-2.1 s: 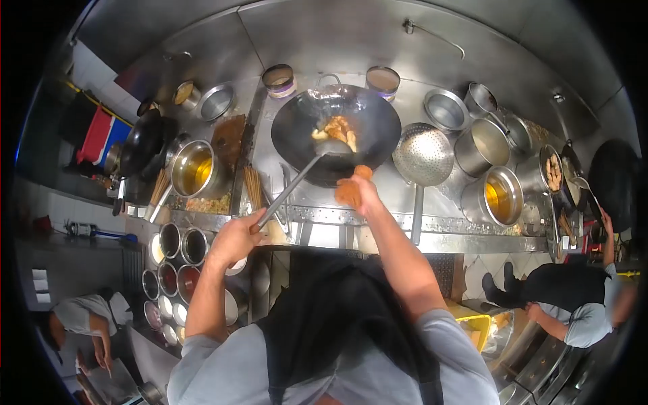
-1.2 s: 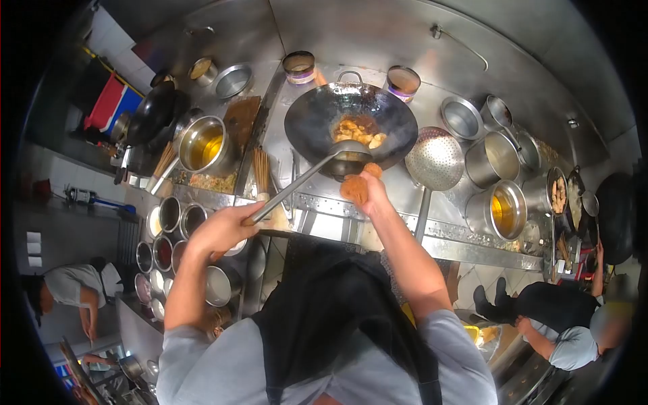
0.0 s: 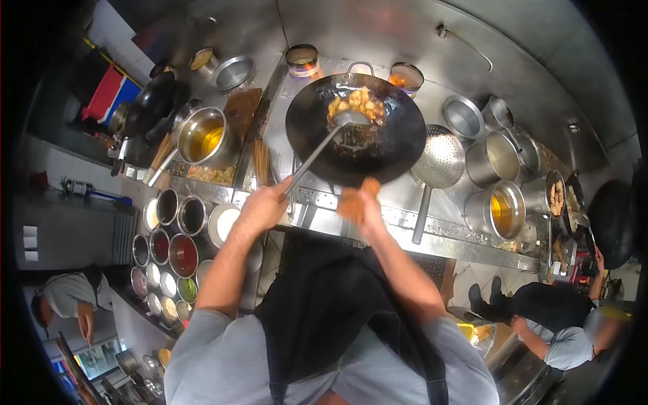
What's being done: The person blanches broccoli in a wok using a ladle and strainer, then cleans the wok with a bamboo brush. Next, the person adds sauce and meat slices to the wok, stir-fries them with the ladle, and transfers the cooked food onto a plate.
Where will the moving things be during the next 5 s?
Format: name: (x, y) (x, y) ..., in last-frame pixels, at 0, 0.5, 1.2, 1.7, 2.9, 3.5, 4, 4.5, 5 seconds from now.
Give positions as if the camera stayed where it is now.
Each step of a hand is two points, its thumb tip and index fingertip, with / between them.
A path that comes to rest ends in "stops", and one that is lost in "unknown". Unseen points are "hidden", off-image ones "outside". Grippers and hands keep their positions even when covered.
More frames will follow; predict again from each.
black wok: (355, 130) (355, 122) (354, 120) (356, 126) (358, 121) (356, 130) (354, 130) (353, 141) (357, 146)
long metal ladle: (316, 154) (309, 166) (317, 140) (310, 162) (314, 165) (317, 154) (305, 165) (309, 155) (317, 160)
orange cloth: (355, 201) (363, 179) (362, 177) (358, 182) (362, 179) (355, 202) (357, 195) (362, 222) (359, 230)
sauced meat slices: (356, 105) (357, 119) (368, 123) (354, 124) (361, 116) (358, 108) (351, 123) (361, 107) (362, 105)
left hand: (283, 199)/(290, 176) (270, 216)/(276, 191) (289, 172)/(296, 150) (263, 203)/(271, 177) (275, 221)/(278, 194) (284, 201)/(289, 179) (266, 216)/(267, 191) (266, 220)/(270, 187) (274, 224)/(278, 192)
right hand: (359, 189)/(349, 188) (364, 163)/(353, 165) (364, 162)/(352, 162) (361, 167)/(352, 168) (363, 165)/(353, 165) (357, 190)/(348, 189) (360, 180)/(348, 180) (363, 208)/(354, 204) (362, 216)/(353, 212)

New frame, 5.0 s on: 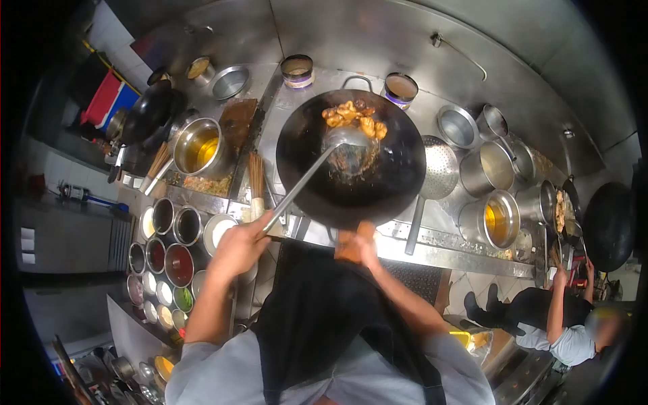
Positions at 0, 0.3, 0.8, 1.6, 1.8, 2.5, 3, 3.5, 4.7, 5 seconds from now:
black wok: (350, 159) (351, 140) (351, 132) (346, 141) (348, 161) (349, 143) (350, 144) (349, 149) (346, 139) (350, 158)
long metal ladle: (309, 175) (313, 175) (301, 179) (305, 178) (307, 173) (301, 188) (299, 184) (303, 170) (293, 189) (305, 174)
orange cloth: (352, 243) (352, 210) (357, 192) (346, 200) (350, 245) (354, 206) (357, 209) (351, 229) (352, 196) (350, 243)
sauced meat slices: (354, 118) (354, 128) (351, 132) (343, 136) (350, 108) (346, 138) (356, 141) (347, 127) (332, 138) (344, 111)
left hand: (268, 238)/(271, 207) (274, 227)/(279, 202) (264, 231)/(266, 206) (269, 222)/(274, 198) (273, 231)/(275, 204) (257, 240)/(263, 213) (258, 238)/(262, 208) (272, 226)/(272, 202) (244, 234)/(253, 209) (266, 232)/(268, 209)
right hand: (355, 228)/(346, 225) (354, 199)/(344, 199) (360, 177)/(348, 177) (350, 187)/(340, 188) (351, 233)/(342, 230) (357, 191)/(346, 191) (358, 194)/(350, 194) (354, 215)/(343, 213) (355, 179)/(345, 181) (352, 228)/(344, 224)

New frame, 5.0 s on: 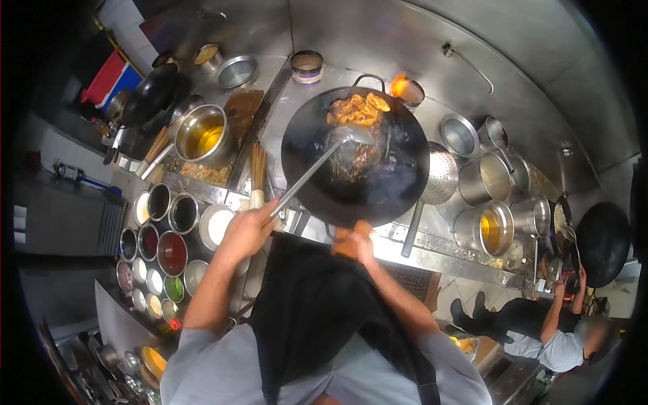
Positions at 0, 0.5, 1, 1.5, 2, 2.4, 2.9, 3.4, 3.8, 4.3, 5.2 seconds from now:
black wok: (355, 157) (358, 156) (357, 156) (359, 153) (360, 145) (361, 145) (370, 140) (360, 155) (360, 157) (364, 155) (331, 248)
long metal ladle: (314, 169) (319, 165) (323, 169) (327, 165) (326, 168) (310, 179) (300, 174) (362, 198) (356, 194) (367, 197) (372, 320)
orange cloth: (349, 241) (350, 239) (352, 238) (353, 235) (357, 224) (361, 213) (361, 234) (361, 233) (363, 232) (377, 230) (407, 275)
sauced meat slices: (356, 110) (361, 113) (359, 117) (362, 117) (361, 117) (357, 144) (365, 130) (391, 154) (391, 150) (386, 147) (319, 216)
left hand: (270, 224)/(273, 201) (279, 220)/(282, 195) (281, 225)/(283, 200) (289, 221)/(291, 195) (286, 224)/(289, 198) (265, 233)/(270, 203) (284, 222)/(280, 198) (344, 236)/(353, 224) (338, 242)/(337, 211) (349, 237)/(353, 221) (397, 352)/(374, 329)
right hand: (353, 227)/(345, 222) (354, 226)/(346, 219) (353, 230)/(348, 223) (357, 225)/(349, 220) (357, 213)/(347, 211) (365, 198)/(355, 197) (366, 221)/(371, 210) (365, 218)/(355, 218) (365, 218)/(358, 218) (377, 218)/(370, 216) (400, 270)/(391, 267)

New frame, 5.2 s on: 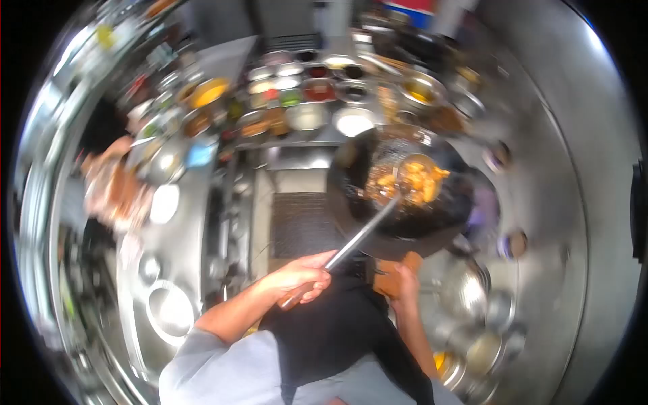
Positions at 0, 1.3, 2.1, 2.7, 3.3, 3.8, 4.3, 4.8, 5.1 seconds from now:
black wok: (400, 192) (235, 205) (238, 208) (245, 218) (275, 222) (274, 228) (246, 220) (258, 221) (262, 219)
long metal ladle: (359, 237) (158, 250) (150, 260) (146, 259) (243, 265) (262, 270) (161, 265) (157, 258) (154, 258)
orange cloth: (394, 276) (287, 266) (291, 265) (296, 276) (316, 277) (319, 280) (305, 274) (312, 274) (315, 273)
sauced meat slices: (415, 181) (160, 207) (165, 212) stops
left hand: (328, 276)/(342, 250) (173, 272)/(170, 260) (168, 285)/(160, 270) (167, 292)/(156, 278) (244, 313)/(238, 288) (251, 312)/(260, 292) (179, 295)/(172, 281) (177, 283)/(163, 272) (175, 283)/(161, 272)
right hand: (399, 264)/(395, 259) (278, 252)/(280, 248) (283, 252)/(283, 251) (289, 263)/(288, 261) (310, 265)/(307, 264) (312, 269)/(307, 272) (295, 261)/(295, 260) (303, 261)/(303, 260) (307, 260)/(306, 259)

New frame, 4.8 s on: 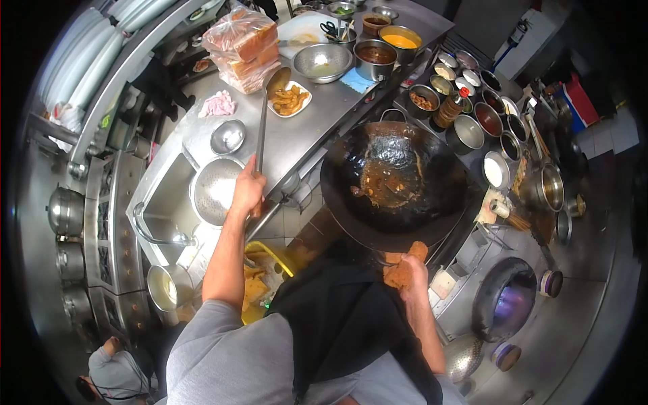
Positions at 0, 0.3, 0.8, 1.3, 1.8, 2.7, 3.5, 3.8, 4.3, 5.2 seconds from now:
black wok: (394, 187) (399, 189) (415, 197) (416, 209) (419, 205) (417, 204) (446, 218) (489, 253) (503, 313) (512, 311)
long metal ladle: (261, 137) (258, 134) (341, 215) (395, 245) (377, 227) (348, 205) (261, 135) (257, 132) (262, 135) (357, 125)
orange cloth: (402, 268) (405, 270) (403, 269) (400, 270) (402, 269) (411, 275) (433, 296) (456, 316) (469, 344) (481, 320)
left hand: (263, 176)/(255, 154) (262, 175)/(252, 153) (308, 261)/(312, 230) (363, 266)/(373, 254) (362, 257)/(368, 241) (325, 233)/(334, 217) (257, 177)/(252, 152) (249, 179)/(245, 155) (254, 187)/(249, 160) (323, 201)/(334, 179)
right hand: (406, 253)/(402, 250) (410, 255)/(405, 252) (408, 256)/(404, 254) (406, 260)/(403, 257) (408, 258)/(404, 255) (416, 262)/(409, 260) (438, 283)/(437, 277) (464, 306)/(464, 299) (480, 337)/(479, 329) (491, 321)/(489, 313)

